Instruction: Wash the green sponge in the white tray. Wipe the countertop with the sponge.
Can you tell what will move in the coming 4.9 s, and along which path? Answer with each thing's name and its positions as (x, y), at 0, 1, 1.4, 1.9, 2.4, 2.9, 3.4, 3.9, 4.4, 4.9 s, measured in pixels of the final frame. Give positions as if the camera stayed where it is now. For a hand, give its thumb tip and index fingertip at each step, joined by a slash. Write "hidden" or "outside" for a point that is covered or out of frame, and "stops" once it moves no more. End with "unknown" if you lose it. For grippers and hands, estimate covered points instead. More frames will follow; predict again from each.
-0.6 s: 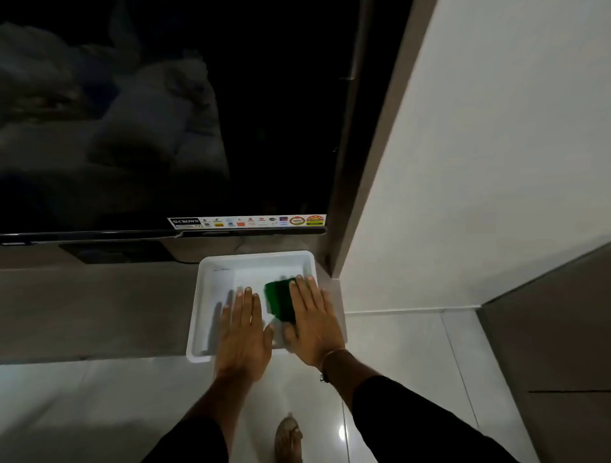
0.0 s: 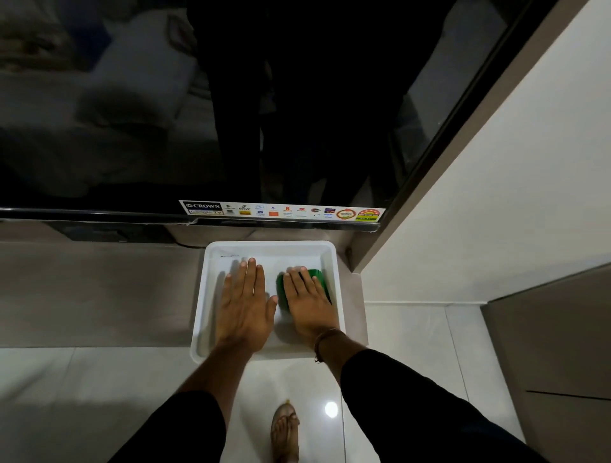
green sponge: (301, 288) outside outside outside outside outside outside outside outside outside
left hand: (273, 294)/(256, 264) outside outside outside outside outside outside outside outside outside
right hand: (289, 299)/(289, 268) outside outside outside outside outside outside outside outside outside

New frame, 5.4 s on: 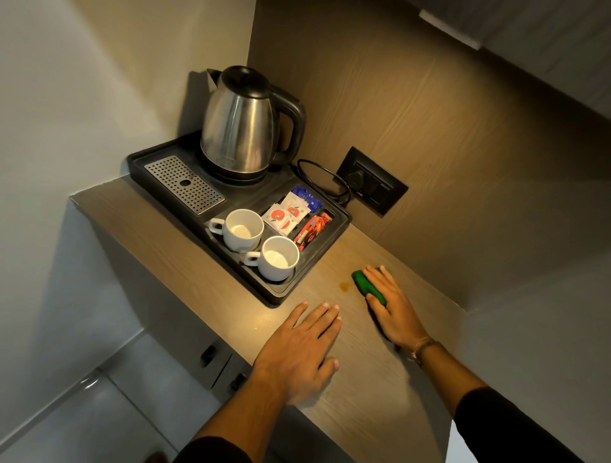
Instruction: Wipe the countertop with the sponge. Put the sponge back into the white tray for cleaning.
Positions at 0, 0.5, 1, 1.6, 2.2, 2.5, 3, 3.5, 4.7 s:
green sponge: (370, 285) (373, 286) (395, 289) (386, 334) (406, 372) (384, 355) (393, 380) outside hidden
left hand: (340, 357)/(341, 314) (340, 356)/(341, 314) (340, 356)/(341, 314) (338, 357)/(339, 315) (339, 359)/(339, 316) (334, 363)/(335, 317) (311, 384)/(315, 335) outside unknown
right hand: (370, 292)/(368, 268) (368, 287)/(367, 265) (390, 296)/(391, 273) (379, 346)/(376, 317) (399, 382)/(400, 349) (369, 377)/(377, 339) (380, 392)/(392, 358) outside unknown

